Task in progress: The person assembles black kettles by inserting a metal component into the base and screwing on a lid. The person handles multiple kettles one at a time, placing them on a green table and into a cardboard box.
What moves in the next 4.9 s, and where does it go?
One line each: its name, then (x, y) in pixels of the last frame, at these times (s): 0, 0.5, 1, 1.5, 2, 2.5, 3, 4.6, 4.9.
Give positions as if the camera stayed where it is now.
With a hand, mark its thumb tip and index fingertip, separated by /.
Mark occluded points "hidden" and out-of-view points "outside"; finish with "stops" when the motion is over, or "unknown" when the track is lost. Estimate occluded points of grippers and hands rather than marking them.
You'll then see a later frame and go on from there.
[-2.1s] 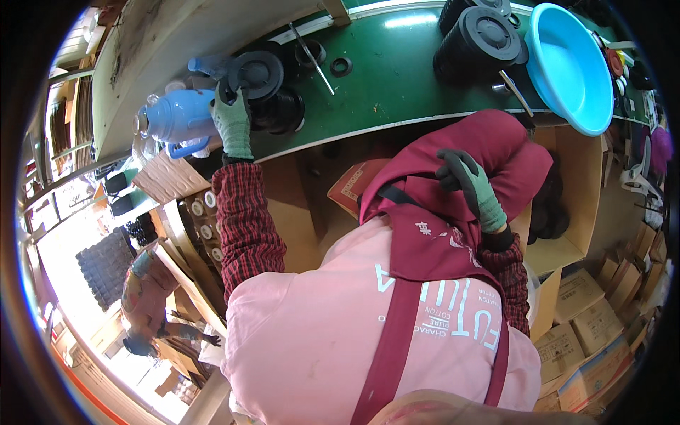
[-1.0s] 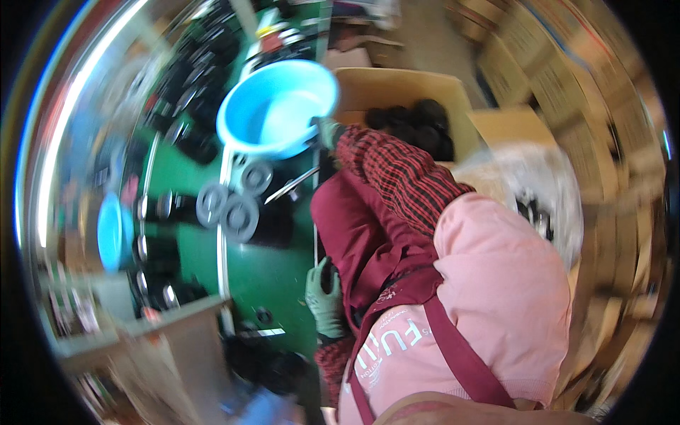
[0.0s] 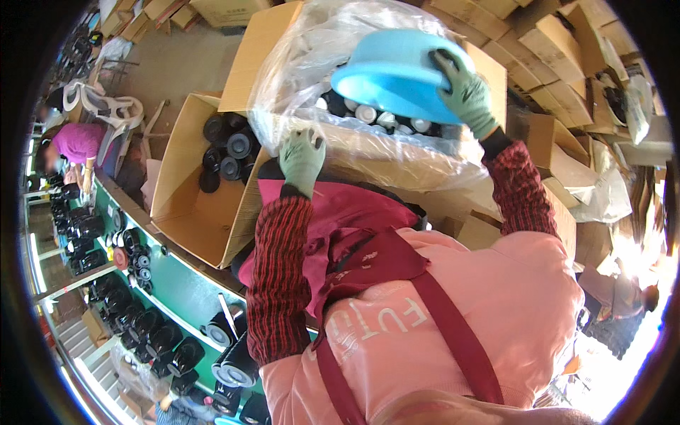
light blue plastic basin: (402, 74) (395, 63) (375, 39) (371, 50) (365, 63) (366, 58) (370, 60) (369, 75) (364, 63)
pile of black and white stoppers: (374, 117) (374, 117) (374, 117) (374, 117) (374, 117) (374, 117) (374, 117) (369, 86) (360, 43)
left hand: (321, 141)/(309, 133) (342, 96)/(335, 69) (326, 88)/(313, 63) (325, 102)/(314, 79) (323, 111)/(314, 104) (323, 106)/(318, 106) (327, 97)/(320, 99) (322, 118)/(314, 112) (315, 100)/(313, 98)
right hand: (442, 87)/(434, 54) (450, 109)/(453, 76) (432, 89)/(423, 64) (418, 90)/(409, 60) (414, 96)/(401, 60) (413, 81)/(397, 50) (440, 91)/(452, 76) (388, 100)/(389, 110) (379, 47)/(368, 58)

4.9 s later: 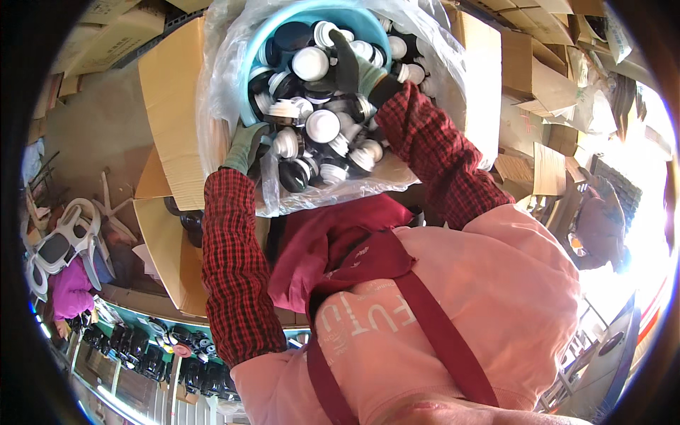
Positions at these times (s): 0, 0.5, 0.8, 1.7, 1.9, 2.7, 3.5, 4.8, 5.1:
light blue plastic basin: (313, 66) (324, 93) (316, 111) (227, 335) (238, 351) (248, 352) stops
pile of black and white stoppers: (313, 76) (324, 93) (319, 112) (224, 335) (237, 350) (246, 351) stops
left hand: (268, 125)/(264, 121) (272, 153)/(279, 146) (276, 186)/(280, 173) (263, 322)/(261, 312) (252, 335)/(246, 325) (311, 270)/(302, 271) (286, 329)/(279, 335) (349, 298)/(339, 308) (351, 296)/(342, 306)
right hand: (329, 42)/(314, 51) (416, 84)/(416, 65) (404, 119)/(401, 128) (298, 199)/(284, 196) (319, 185)/(309, 183) (307, 184)/(292, 164) (253, 244)/(243, 240) (301, 307)/(288, 314) (294, 281)/(275, 289)

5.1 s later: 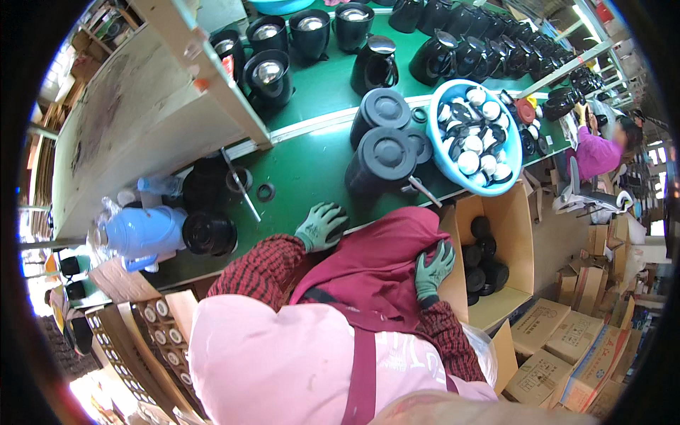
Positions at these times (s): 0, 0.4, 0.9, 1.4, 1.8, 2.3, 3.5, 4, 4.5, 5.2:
glossy black kettle: (269, 82) (269, 71) (300, 165) (367, 256) (365, 280) (321, 244) (359, 265) (364, 279) (373, 268) (383, 272)
round black base lid: (387, 153) (387, 153) (387, 153) (387, 153) (387, 153) (387, 149) (435, 283) (418, 313) (444, 291) (438, 284)
left hand: (339, 237)/(346, 217) (296, 89)/(277, 69) (282, 195)/(283, 176) (295, 271)/(310, 224) (321, 271)/(330, 247) (316, 261)/(320, 245) (311, 267)/(318, 241) (333, 261)/(349, 250) (319, 264)/(330, 244) (338, 261)/(343, 235)
right hand: (421, 255)/(440, 241) (454, 275)/(462, 270) (404, 264)/(422, 240) (390, 286)/(400, 266) (420, 282)/(410, 269) (377, 165)/(410, 126) (403, 312)/(436, 251) (387, 337)/(431, 290) (433, 294)/(449, 255) (443, 264)/(427, 241)

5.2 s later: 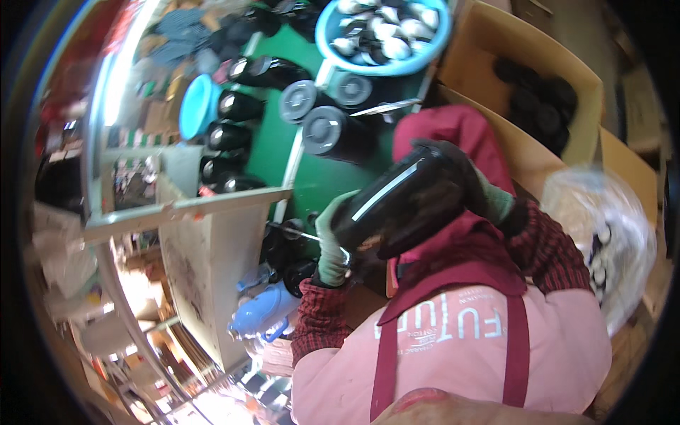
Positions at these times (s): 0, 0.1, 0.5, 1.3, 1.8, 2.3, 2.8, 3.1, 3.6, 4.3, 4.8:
glossy black kettle: (402, 204) (405, 207) (409, 224) (417, 198) (448, 176) (453, 198) (445, 192) (478, 156) (451, 174) (457, 186) (457, 186)
round black base lid: (457, 170) (467, 171) (465, 181) (474, 183) (492, 190) (494, 160) (493, 128) (492, 110) (454, 164) (456, 172) (456, 172)
metal T-handle wrench: (386, 109) (386, 109) (386, 109) (386, 109) (386, 109) (386, 109) (386, 109) (386, 109) (388, 113) (449, 142) (445, 151)
left hand: (365, 226)/(358, 204) (363, 226)/(359, 206) (377, 229)/(370, 205) (375, 214)/(376, 195) (414, 203)/(399, 150) (464, 237)/(446, 202) (458, 222)/(423, 174) (453, 225)/(433, 171) (465, 201)/(450, 159) (430, 144)/(426, 118) (434, 146)/(437, 138)
right hand: (438, 151)/(413, 146) (444, 146)/(417, 144) (439, 160)/(419, 161) (466, 161)/(441, 150) (479, 181)/(461, 158) (451, 209)/(452, 171) (457, 203)/(445, 176) (482, 134)/(470, 114) (410, 109)/(409, 99) (466, 145)/(457, 132) (458, 159)/(452, 135)

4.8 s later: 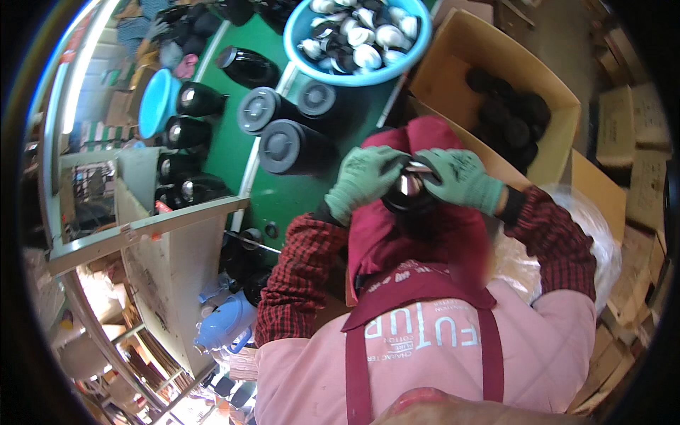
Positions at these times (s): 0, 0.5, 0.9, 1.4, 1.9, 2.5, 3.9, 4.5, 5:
metal T-handle wrench: (410, 175) (403, 187) (397, 188) (386, 185) (387, 191) (412, 191) (401, 125) (417, 152) (419, 167)
left hand: (398, 167)/(403, 157) (419, 148)/(428, 133) (369, 136)/(361, 127) (388, 182)/(367, 174) (375, 196)/(385, 174) (391, 194)/(409, 175) (402, 213)/(387, 170) (418, 207)/(398, 173) (409, 171)/(408, 149)
right hand: (422, 183)/(418, 157) (358, 254)/(342, 247) (376, 146)/(375, 136) (355, 152)/(361, 150) (386, 167)/(400, 168) (430, 203)/(437, 206) (411, 147)/(424, 140) (435, 167)/(443, 171) (427, 167)/(429, 163)

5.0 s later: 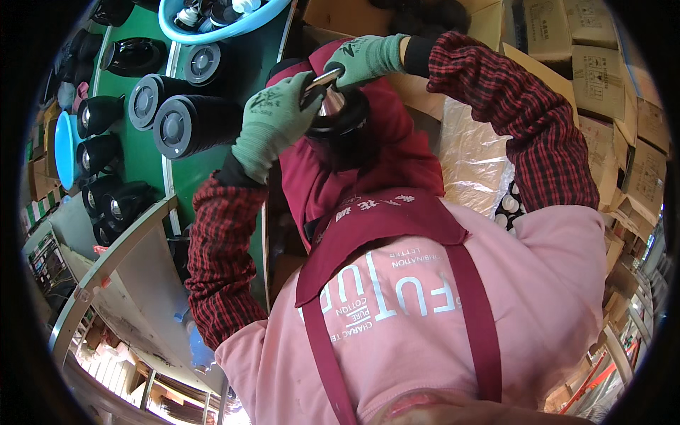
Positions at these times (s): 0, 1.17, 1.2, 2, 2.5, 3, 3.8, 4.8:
glossy black kettle: (342, 138) (342, 138) (342, 138) (342, 138) (342, 138) (342, 138) (340, 124) (215, 197)
metal T-handle wrench: (328, 89) (322, 94) (322, 95) (329, 105) (323, 110) (330, 107) (234, 69) (237, 76)
left hand: (319, 98)/(312, 76) (320, 115)/(302, 98) (319, 116)/(300, 99) (319, 129)/(313, 115) (313, 134)/(328, 107) (321, 116)/(347, 102) (368, 145)/(333, 109) (204, 211)/(196, 201)
right hand: (339, 88)/(341, 84) (334, 84)/(317, 74) (333, 86)/(317, 75) (358, 107)/(365, 100) (351, 126)/(362, 122) (339, 128)/(357, 133) (253, 68)/(260, 60) (232, 194)/(222, 164)

